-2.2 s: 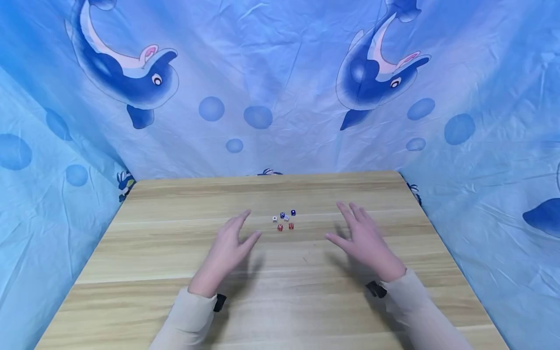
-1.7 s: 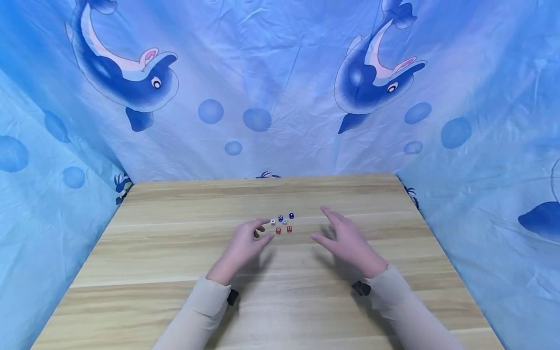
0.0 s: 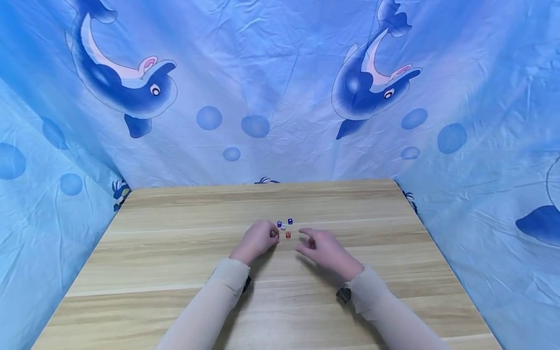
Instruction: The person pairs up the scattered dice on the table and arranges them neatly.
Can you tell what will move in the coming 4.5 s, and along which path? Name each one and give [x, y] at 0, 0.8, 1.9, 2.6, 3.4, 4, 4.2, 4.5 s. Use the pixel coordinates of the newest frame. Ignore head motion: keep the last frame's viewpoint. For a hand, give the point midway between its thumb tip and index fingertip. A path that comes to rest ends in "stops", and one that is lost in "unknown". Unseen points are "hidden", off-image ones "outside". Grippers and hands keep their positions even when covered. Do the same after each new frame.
red die: [277, 236] [281, 255] [282, 265] stops
red die: [288, 234] [288, 234] [288, 234] [288, 234] [288, 235] [287, 245] [288, 254] [286, 265]
left hand: [274, 241] [276, 263] [278, 273] stops
right hand: [292, 241] [281, 260] [276, 271] [281, 259] [283, 240] [284, 251] [284, 262] [284, 270]

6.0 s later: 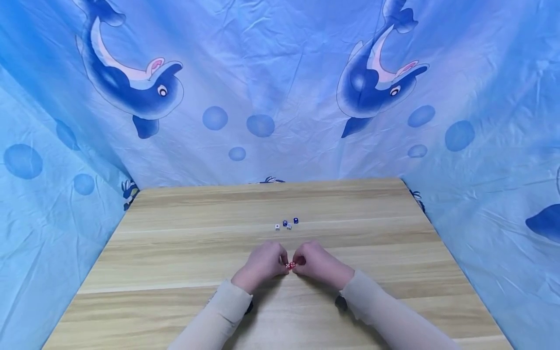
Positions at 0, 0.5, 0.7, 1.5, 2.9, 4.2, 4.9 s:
white die: [277, 227] [277, 227] [277, 227] [278, 226] [279, 237] [283, 248] [283, 248]
left hand: [282, 273] [282, 268] [277, 250] [272, 232] [274, 243] [280, 254] [280, 255]

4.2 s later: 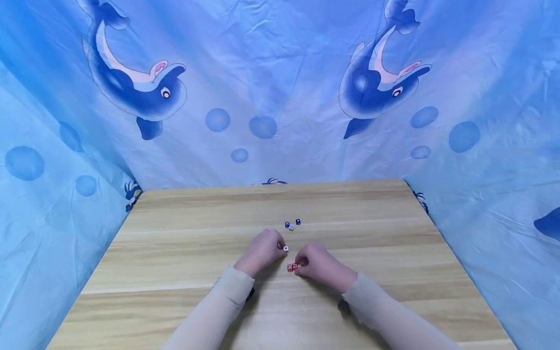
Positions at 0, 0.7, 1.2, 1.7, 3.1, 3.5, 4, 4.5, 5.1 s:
white die: [291, 227] [291, 227] [291, 227] [291, 227] [290, 227] [289, 228] [290, 228] [293, 237] [293, 248]
right hand: [290, 274] [290, 273] [295, 269] [296, 243] [286, 234] [286, 232] [286, 234] [288, 243] [288, 254]

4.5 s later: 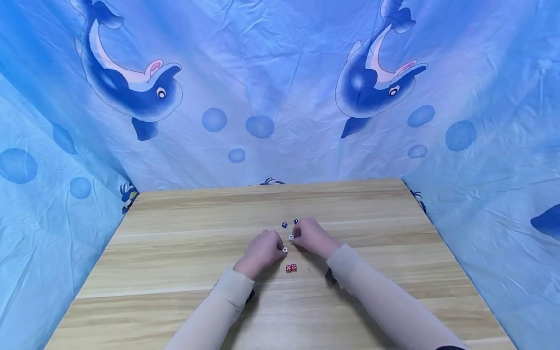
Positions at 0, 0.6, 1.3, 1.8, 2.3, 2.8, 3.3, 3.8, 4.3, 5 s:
white die: [291, 237] [291, 248] stops
left hand: [281, 257] [283, 257] [282, 258] [281, 256] [273, 234] [279, 231] [280, 231] [282, 229] [280, 231] [279, 234]
right hand: [286, 244] [286, 254] stops

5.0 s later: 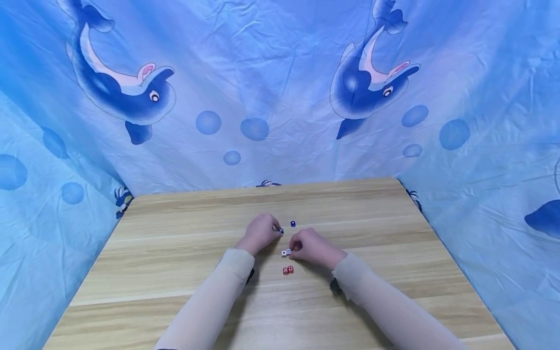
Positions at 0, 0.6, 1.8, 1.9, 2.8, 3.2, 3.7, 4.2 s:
blue die: [293, 224] [293, 224] [293, 224] [293, 224] [293, 225] [291, 228] [289, 236] [288, 238]
right hand: [284, 258] [284, 258] [286, 257] [287, 256] [287, 229] [286, 231] [284, 241] [282, 244]

